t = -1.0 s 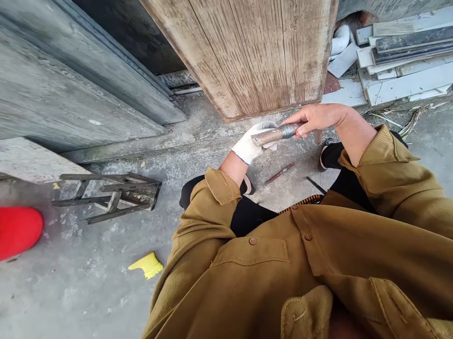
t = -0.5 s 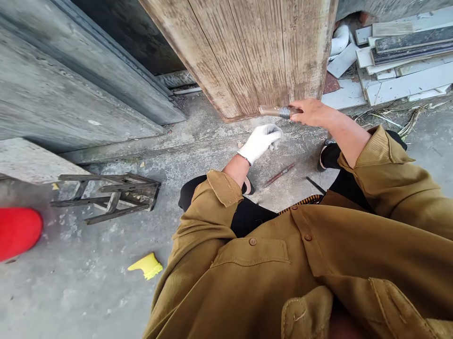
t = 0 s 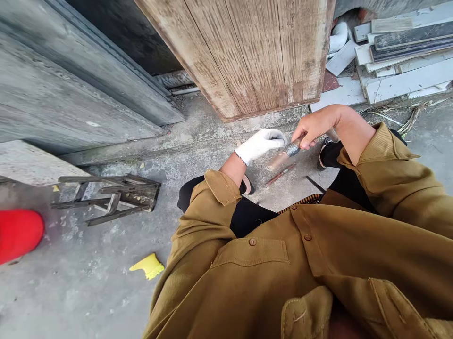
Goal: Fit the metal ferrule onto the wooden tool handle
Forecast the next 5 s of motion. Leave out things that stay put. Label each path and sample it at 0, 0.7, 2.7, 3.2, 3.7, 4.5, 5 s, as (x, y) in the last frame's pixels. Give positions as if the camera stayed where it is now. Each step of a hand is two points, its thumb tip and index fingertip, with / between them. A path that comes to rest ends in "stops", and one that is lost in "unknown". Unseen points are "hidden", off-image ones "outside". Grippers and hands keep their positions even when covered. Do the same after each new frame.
wire-wrapped wooden tool handle: (293, 149) (295, 151) hidden (294, 94) (287, 150) (287, 156) (291, 120)
left hand: (286, 144)/(284, 144) (283, 142)/(281, 145) (281, 133)/(275, 137) (289, 140)/(284, 146) (279, 129)/(273, 135) (283, 138)/(276, 141) (286, 161)/(286, 165)
right hand: (299, 153)/(304, 150) (306, 147)/(308, 149) unknown

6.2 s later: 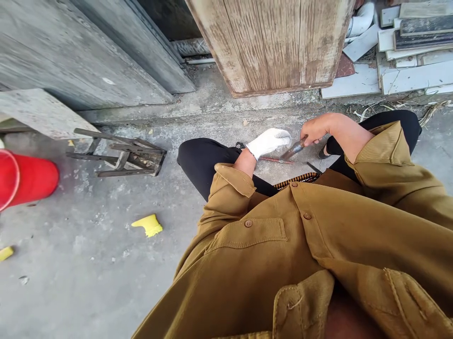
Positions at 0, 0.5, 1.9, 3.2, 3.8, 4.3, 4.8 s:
wire-wrapped wooden tool handle: (297, 147) (295, 92) hidden (298, 96) (296, 146) (296, 121) (287, 107)
left hand: (289, 142)/(287, 144) (292, 126)/(287, 136) (283, 126)/(279, 132) (293, 132)/(287, 140) (284, 125)/(279, 132) (293, 129)/(286, 138) (289, 125)/(282, 133)
right hand: (308, 145)/(311, 146) (297, 102)/(301, 105) unknown

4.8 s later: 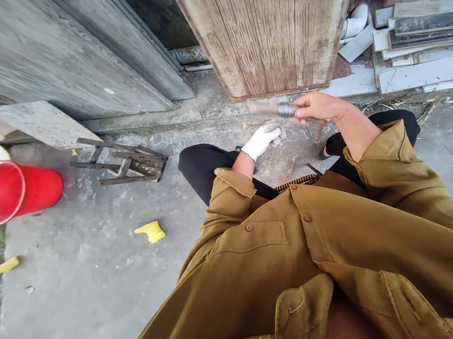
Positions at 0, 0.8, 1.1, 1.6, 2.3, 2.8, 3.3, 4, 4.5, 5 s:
wire-wrapped wooden tool handle: (285, 110) (291, 148) (302, 76) (297, 152) (296, 128) (291, 101) (295, 137) (294, 110) (296, 131) (293, 100)
left hand: (287, 127)/(281, 136) (283, 130)/(278, 136) (291, 132)/(287, 140) (284, 126)/(277, 135) (292, 137)/(287, 143) (286, 128)/(283, 136) (291, 134)/(281, 140) (289, 136)/(286, 143) (291, 130)/(284, 138) (276, 117)/(285, 125)
right hand: (288, 121)/(297, 120) (300, 151)/(301, 149) (305, 85)/(309, 93) (308, 150)/(308, 153) (306, 130)/(309, 131) (294, 113)/(300, 115) (304, 138)/(307, 138) (301, 117)/(304, 117) (301, 139)/(305, 137) (304, 112)/(305, 111)

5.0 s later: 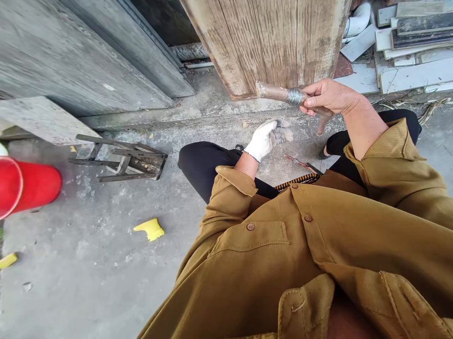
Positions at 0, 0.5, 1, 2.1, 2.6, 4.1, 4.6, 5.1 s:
wire-wrapped wooden tool handle: (295, 97) (292, 95) (300, 142) (298, 148) (294, 106) (290, 113) (294, 128) (298, 87)
thin rusty metal rod: (298, 161) (298, 161) (298, 161) (279, 148) (290, 150) stops
left hand: (277, 115)/(286, 123) (289, 125)/(288, 130) (283, 133)/(285, 136) (284, 135)/(284, 138) (292, 135)/(290, 140) (284, 128)/(281, 134) (285, 137)/(285, 141) (290, 131)/(286, 137)
right hand: (306, 110)/(307, 108) (299, 104)/(301, 107) (311, 144)/(311, 142) (310, 145)/(311, 148) (298, 113)/(304, 112) (297, 124)/(302, 124) (301, 134)/(305, 133) (298, 102)/(306, 105)

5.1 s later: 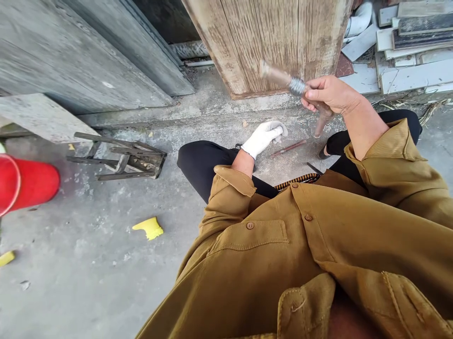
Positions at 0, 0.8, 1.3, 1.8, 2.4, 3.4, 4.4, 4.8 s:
wire-wrapped wooden tool handle: (298, 87) (295, 145) (297, 130) (294, 138) (298, 149) (296, 146) (295, 149) (291, 89)
thin rusty metal rod: (289, 148) (289, 148) (282, 147) (280, 148) (278, 149) (274, 151) (270, 153) (275, 155)
left hand: (289, 130)/(285, 137) (284, 132)/(281, 135) (288, 134)/(285, 139) (287, 128)/(280, 133) (282, 136)/(282, 138) (281, 136)/(282, 139) (282, 134)/(281, 138) (290, 131)/(286, 138)
right hand: (297, 101)/(306, 105) (301, 147)/(307, 144) (303, 134)/(308, 132) (302, 144)/(305, 141) (307, 147)/(310, 146) (305, 148)/(308, 147) (306, 153)/(310, 149) (289, 101)/(296, 107)

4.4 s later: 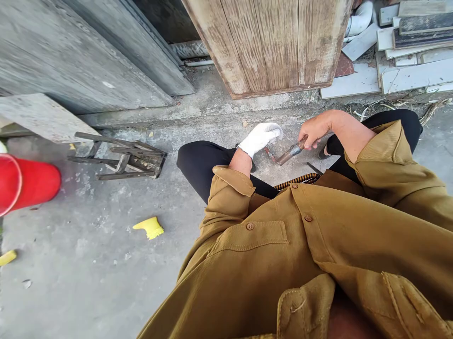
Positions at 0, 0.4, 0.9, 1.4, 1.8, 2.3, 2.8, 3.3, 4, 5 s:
wire-wrapped wooden tool handle: (295, 149) (291, 89) (297, 140) (290, 96) (296, 150) (298, 93) (295, 150) (302, 87) (296, 95) (299, 89)
left hand: (282, 134)/(281, 138) (290, 131)/(286, 139) (285, 134)/(284, 139) (292, 131)/(289, 140) (289, 142)/(287, 146) (292, 134)/(287, 142) (287, 132)/(283, 138) (295, 138)/(290, 145) (288, 134)/(288, 140) (288, 134)/(286, 142)
right hand: (306, 153)/(310, 149) (289, 101)/(296, 108) (306, 143)/(311, 141) (291, 111)/(296, 112) (306, 154)/(309, 149) (303, 105)/(307, 107) (309, 148)/(308, 151) (304, 101)/(310, 101) (301, 114)/(305, 113) (304, 106)/(307, 107)

